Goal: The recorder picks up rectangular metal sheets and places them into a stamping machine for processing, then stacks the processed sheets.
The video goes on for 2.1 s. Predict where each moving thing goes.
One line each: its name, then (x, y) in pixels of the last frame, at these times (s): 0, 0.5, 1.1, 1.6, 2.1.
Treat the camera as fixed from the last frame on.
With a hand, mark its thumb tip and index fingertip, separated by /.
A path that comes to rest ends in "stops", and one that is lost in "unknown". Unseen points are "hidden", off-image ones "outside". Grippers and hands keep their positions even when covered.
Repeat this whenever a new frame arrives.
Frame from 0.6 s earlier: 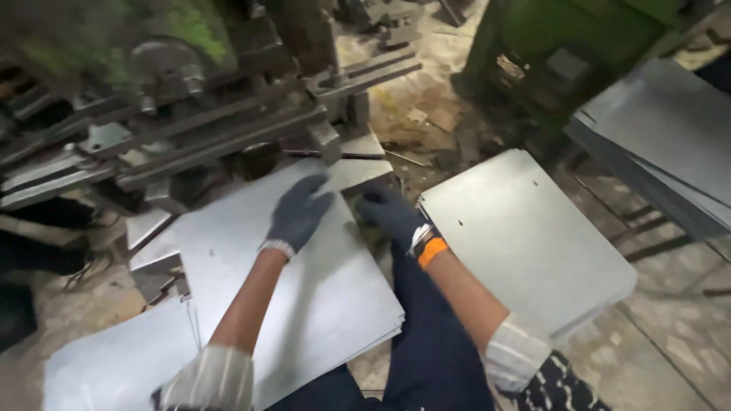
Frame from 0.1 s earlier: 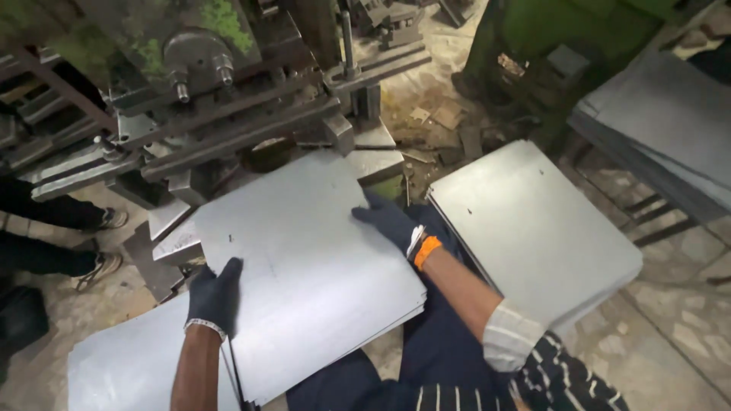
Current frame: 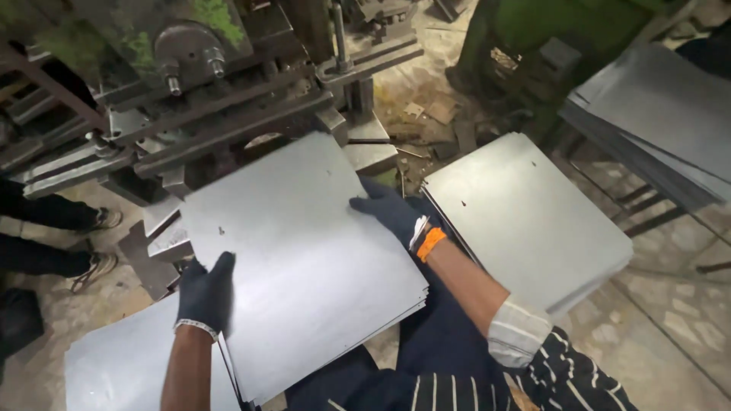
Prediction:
bundle of slotted silver metal sheets: (304, 258) (439, 232) (530, 221) (513, 233) (517, 242)
left hand: (236, 258)/(222, 260) (376, 224)/(359, 220) (471, 214)/(454, 208) (435, 206)/(433, 178) (437, 221)/(440, 186)
right hand: (348, 202)/(360, 180) (498, 173)/(501, 176) (573, 194)/(597, 187) (555, 208)/(583, 201) (560, 216)/(587, 210)

